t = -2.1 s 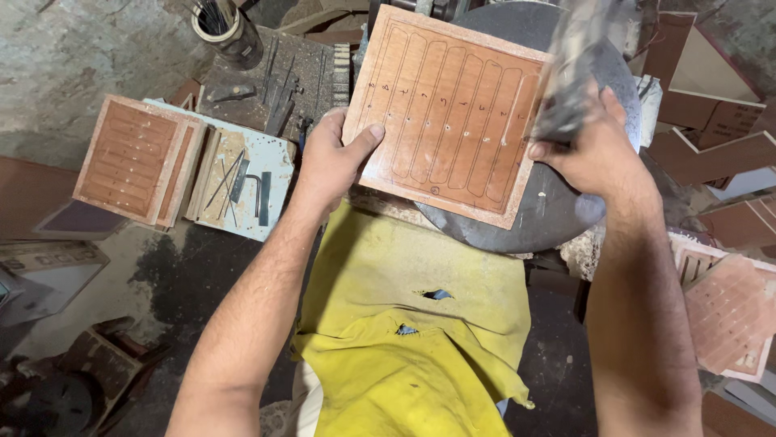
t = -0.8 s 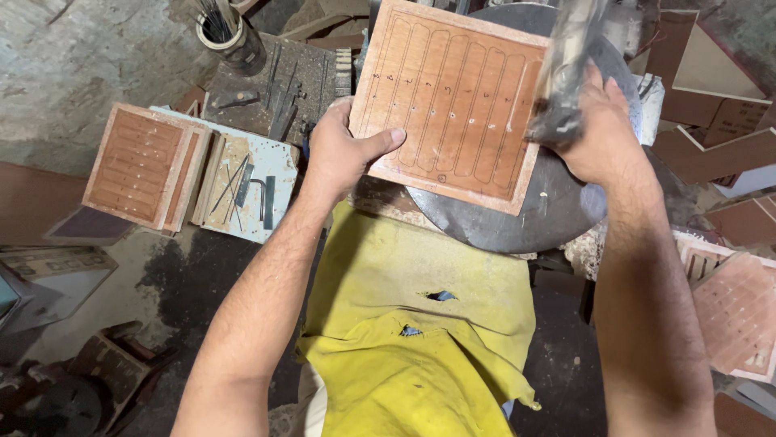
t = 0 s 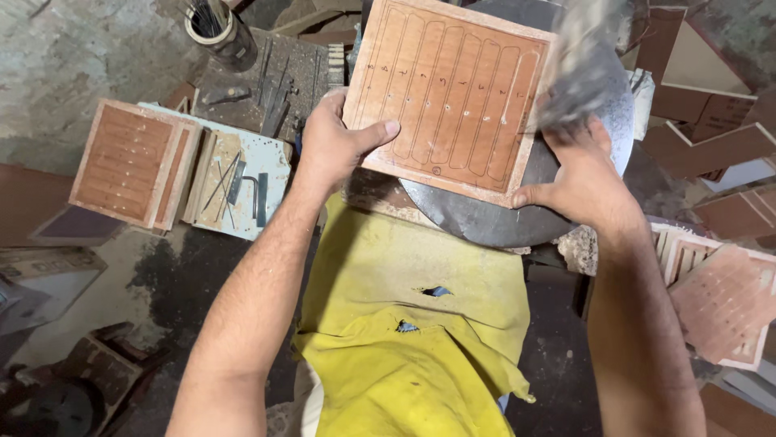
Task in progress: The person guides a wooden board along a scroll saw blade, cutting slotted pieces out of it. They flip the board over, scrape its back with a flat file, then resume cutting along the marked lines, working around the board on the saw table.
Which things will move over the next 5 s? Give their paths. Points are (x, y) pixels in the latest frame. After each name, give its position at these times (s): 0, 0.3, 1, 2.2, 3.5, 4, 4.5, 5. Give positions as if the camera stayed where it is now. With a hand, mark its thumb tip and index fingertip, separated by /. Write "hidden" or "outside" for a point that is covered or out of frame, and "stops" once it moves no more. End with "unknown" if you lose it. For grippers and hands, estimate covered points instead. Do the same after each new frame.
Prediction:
square wooden board with numbered slot outlines: (449, 100) (448, 96) (454, 91) (457, 86) (463, 70) (459, 67) (459, 63) (456, 61)
left hand: (393, 127)/(372, 101) (396, 122)/(380, 99) (396, 115)/(378, 90) (400, 106)/(382, 85) (403, 93)/(387, 71) (404, 88)/(387, 65) (405, 85)/(390, 63) (402, 93)/(385, 70)
right hand: (513, 203)/(536, 116) (510, 200)/(540, 98) (515, 196)/(548, 89) (522, 187)/(540, 108) (523, 174)/(538, 111) (516, 166)/(539, 86) (526, 163)/(537, 123) (511, 187)/(528, 146)

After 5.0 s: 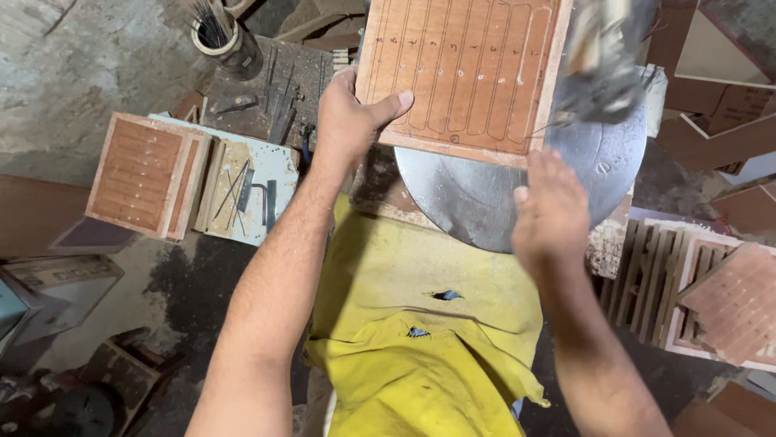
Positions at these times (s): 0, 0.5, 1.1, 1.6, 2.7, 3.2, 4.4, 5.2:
square wooden board with numbered slot outlines: (461, 66) (454, 65) (428, 103) (423, 151) (446, 199) (453, 202) (473, 209) (513, 216)
left hand: (407, 99)/(390, 76) (397, 106)/(379, 86) (374, 164)/(366, 152) (406, 240)/(407, 231) (478, 142)/(499, 111) (474, 146)/(495, 112) (473, 158)/(489, 113) (460, 168)/(475, 120)
right hand: (520, 191)/(536, 150) (507, 195)/(537, 149) (517, 189)/(543, 144) (522, 173)/(544, 135) (538, 162)/(544, 122) (539, 155)/(541, 118) (548, 148)/(541, 113) (546, 140)/(537, 125)

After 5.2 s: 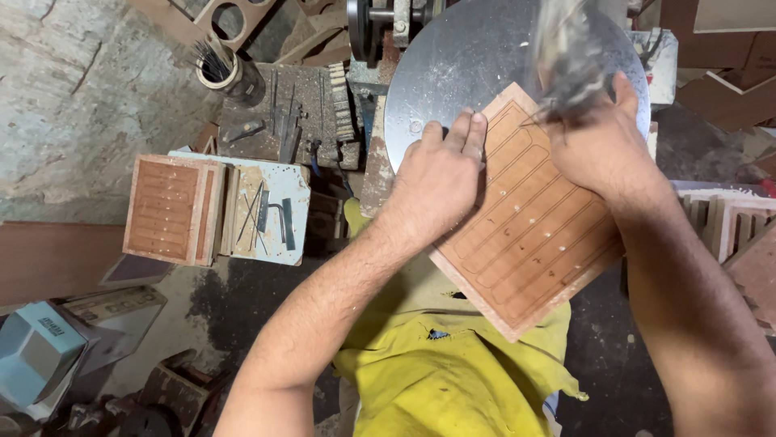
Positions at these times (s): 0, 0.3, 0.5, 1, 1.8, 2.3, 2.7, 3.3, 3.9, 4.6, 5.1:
square wooden board with numbered slot outlines: (521, 209) (538, 208) (556, 207) (564, 204) (573, 197) (576, 192) (575, 190) (575, 180) (578, 173) (579, 165) (581, 160)
left hand: (460, 167)/(469, 117) (476, 174)/(470, 125) (492, 183)/(473, 134) (492, 163)/(493, 106) (491, 166)/(488, 111) (494, 164)/(488, 110) (493, 163)/(488, 109) (496, 155)/(491, 101) (497, 147)/(492, 95) (499, 138)/(492, 85) (500, 131)/(493, 78)
right hand: (546, 126)/(536, 112) (546, 118)/(550, 78) (546, 129)/(543, 79) (546, 120)/(527, 74) (626, 144)/(686, 82) (660, 213)/(673, 183) (657, 216)/(678, 181) (662, 209)/(683, 175) (665, 200)/(687, 162) (662, 185)/(685, 145) (666, 185)/(685, 143)

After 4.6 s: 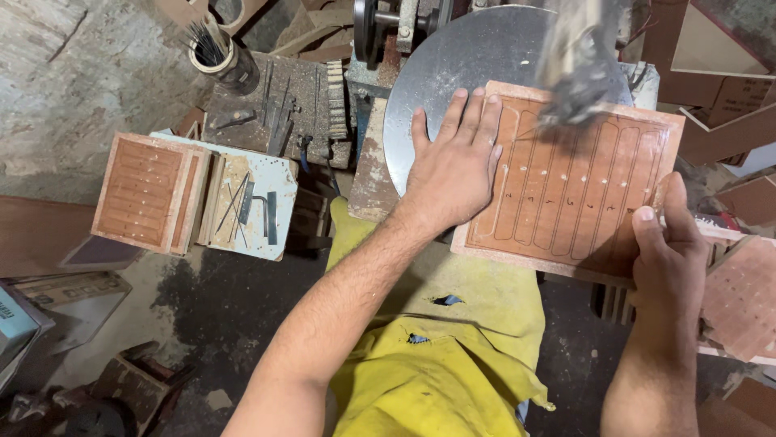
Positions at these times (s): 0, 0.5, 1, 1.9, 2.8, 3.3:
square wooden board with numbered slot outlines: (566, 183) (569, 179) (572, 172) (574, 158) (574, 154) (568, 172)
left hand: (493, 151)/(491, 99) (495, 143)/(493, 92) (497, 136)/(493, 87) (500, 126)/(498, 74) (503, 122)/(503, 69) (489, 168)/(485, 91)
right hand: (640, 209)/(663, 173) (644, 209)/(663, 171) (647, 203)/(670, 169) (651, 189)/(672, 153) (651, 190)/(664, 149) (648, 200)/(669, 167)

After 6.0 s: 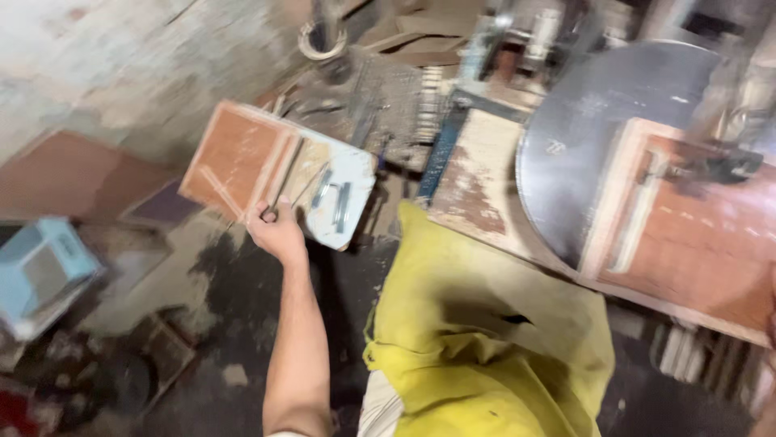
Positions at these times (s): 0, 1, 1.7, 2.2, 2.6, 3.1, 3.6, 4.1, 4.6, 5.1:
square wooden board with numbered slot outlines: (701, 231) (715, 193) (719, 105) (712, 98) (713, 97) (766, 140) (766, 141) (768, 140) (770, 136) (771, 144)
left hand: (289, 191)/(268, 193) (584, 258)/(591, 177) (624, 209)/(613, 114) (634, 208)/(611, 115) (636, 205)/(611, 114) (605, 196)/(657, 105) (608, 187)/(661, 99) (617, 179)/(665, 90) (616, 168)/(646, 104) (598, 179)/(643, 119)
right hand: (757, 279)/(770, 252) (621, 261)/(690, 219) (660, 205)/(691, 152) (659, 200)/(687, 144) (660, 197)/(683, 139) (648, 207)/(725, 169) (649, 202)/(729, 165) (653, 196)/(736, 163) (654, 192)/(736, 157) outside

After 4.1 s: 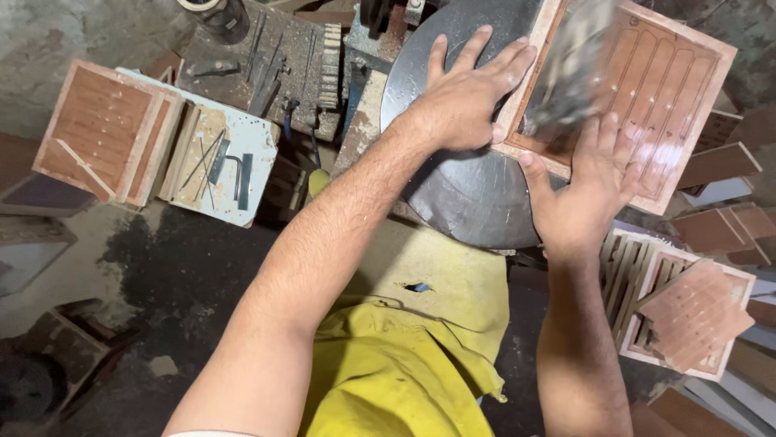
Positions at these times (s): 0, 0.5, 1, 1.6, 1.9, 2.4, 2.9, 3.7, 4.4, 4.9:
square wooden board with numbered slot outlines: (616, 97) (618, 92) (621, 101) (591, 200) (557, 228) (560, 225) (560, 227) (609, 95) (546, 59) (517, 66)
left hand: (494, 140)/(531, 47) (492, 130)/(515, 62) (472, 141)/(511, 77) (477, 125)/(523, 69) (484, 123)/(534, 62) (483, 116)/(532, 55) (484, 121)/(529, 60) (495, 148)/(513, 95) (500, 202)/(484, 142) (449, 146)/(457, 94)
right hand: (522, 157)/(594, 121) (524, 153)/(594, 115) (673, 182)/(721, 163) (547, 292)/(539, 298) (472, 303)/(463, 288) (475, 296)/(467, 277) (487, 302)/(476, 287) (667, 178)/(663, 183) (517, 176)/(566, 132) (596, 155)/(626, 131)

